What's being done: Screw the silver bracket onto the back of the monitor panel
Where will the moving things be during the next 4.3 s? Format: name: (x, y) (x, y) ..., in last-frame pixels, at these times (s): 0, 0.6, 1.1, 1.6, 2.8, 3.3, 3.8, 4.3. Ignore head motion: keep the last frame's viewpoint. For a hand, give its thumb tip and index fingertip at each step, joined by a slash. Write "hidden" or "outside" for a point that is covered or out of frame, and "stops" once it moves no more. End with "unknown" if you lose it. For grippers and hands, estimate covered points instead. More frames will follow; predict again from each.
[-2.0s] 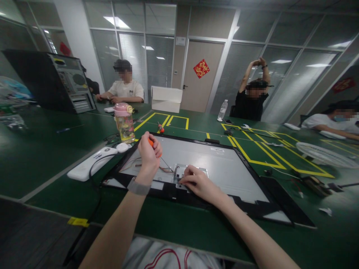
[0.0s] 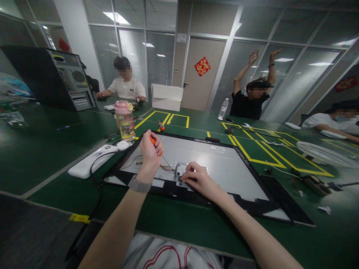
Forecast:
orange and black screwdriver: (158, 149) (159, 148) (160, 148) (173, 154) (179, 158) stops
left hand: (152, 128)/(153, 139) (153, 130)/(155, 140) (156, 129)/(156, 141) (173, 136)/(170, 146) (180, 140)/(178, 150) (177, 138)/(175, 148) (180, 140)/(178, 150) (180, 139)/(178, 149)

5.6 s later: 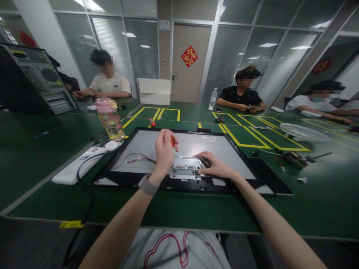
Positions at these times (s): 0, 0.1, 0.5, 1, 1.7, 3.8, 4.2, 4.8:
orange and black screwdriver: (172, 146) (168, 153) (167, 152) (170, 153) (175, 151) (171, 150) (172, 151) (174, 152)
left hand: (172, 129)/(170, 139) (167, 127)/(164, 142) (164, 126)/(163, 142) (170, 133)/(168, 139) (175, 135)/(178, 136) (165, 131)/(173, 133) unknown

